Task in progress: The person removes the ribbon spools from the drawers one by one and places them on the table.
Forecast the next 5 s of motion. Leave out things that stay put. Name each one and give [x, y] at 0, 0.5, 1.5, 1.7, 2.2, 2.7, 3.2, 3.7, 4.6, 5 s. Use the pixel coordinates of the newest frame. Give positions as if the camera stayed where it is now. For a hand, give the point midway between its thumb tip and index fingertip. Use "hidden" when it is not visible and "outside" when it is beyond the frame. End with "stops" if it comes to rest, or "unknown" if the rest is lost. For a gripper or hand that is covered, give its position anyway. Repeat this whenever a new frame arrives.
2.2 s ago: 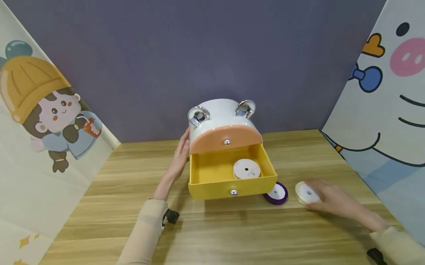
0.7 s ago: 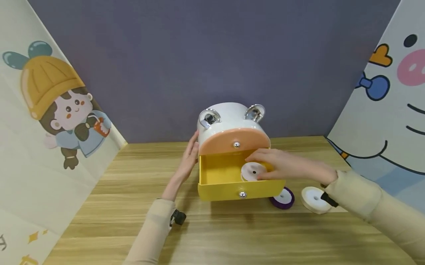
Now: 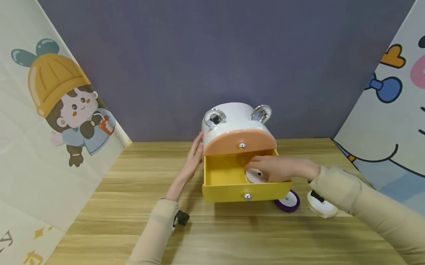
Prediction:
white ribbon spool: [258, 174] [258, 174] [259, 171] [260, 169] [272, 160] [296, 161] [309, 166] [313, 189] [301, 231] [298, 236]
right hand: [256, 176] [254, 175] [256, 173] [258, 172] [267, 164] [291, 164] [303, 169] [308, 192] [295, 235] [292, 241]

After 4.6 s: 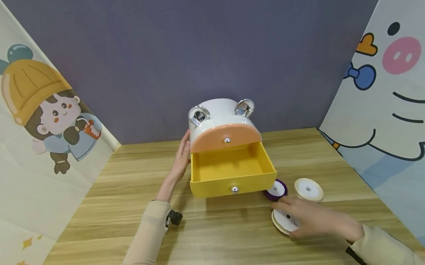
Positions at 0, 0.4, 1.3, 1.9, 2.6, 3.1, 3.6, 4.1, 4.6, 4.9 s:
yellow drawer: [232, 173] [232, 173] [232, 173] [232, 173] [233, 173] [232, 169] [230, 163] [228, 159] stops
right hand: [282, 223] [279, 230] [277, 232] [245, 208] [236, 195] [236, 188] [233, 176] [230, 167] [229, 162] [229, 161]

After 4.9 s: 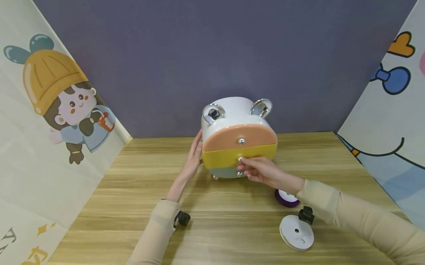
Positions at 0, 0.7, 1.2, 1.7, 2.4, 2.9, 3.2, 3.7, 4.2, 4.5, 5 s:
right hand: [242, 163] [241, 164] [244, 177] [238, 177] [238, 178] [239, 179] [239, 178] [238, 178] [239, 180] [239, 184] [241, 195]

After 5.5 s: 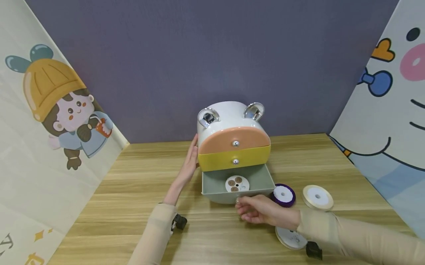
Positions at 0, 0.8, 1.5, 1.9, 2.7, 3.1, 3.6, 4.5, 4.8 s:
white spool with brown circles: [237, 185] [237, 185] [237, 185] [237, 185] [238, 189] [237, 190] [241, 186] [274, 179] [297, 189]
right hand: [238, 206] [239, 217] [236, 182] [240, 191] [239, 194] [240, 194] [243, 189] [275, 181] [295, 191]

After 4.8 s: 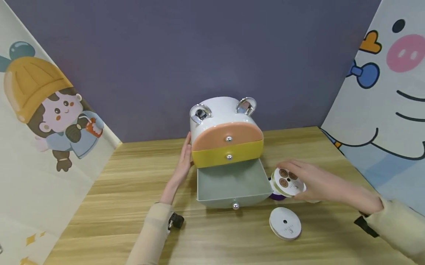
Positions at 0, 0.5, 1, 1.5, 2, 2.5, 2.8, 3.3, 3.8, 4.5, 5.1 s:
white spool with brown circles: [288, 182] [315, 197] [327, 215] [328, 222] [325, 224] stops
right hand: [287, 184] [314, 200] [327, 219] [329, 226] [326, 228] [325, 229] [324, 228] [286, 222] [244, 221] [233, 213] [234, 203]

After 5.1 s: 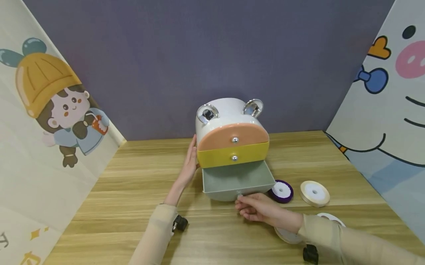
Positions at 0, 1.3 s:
gray-green drawer: [238, 183] [234, 173]
right hand: [238, 204] [233, 182]

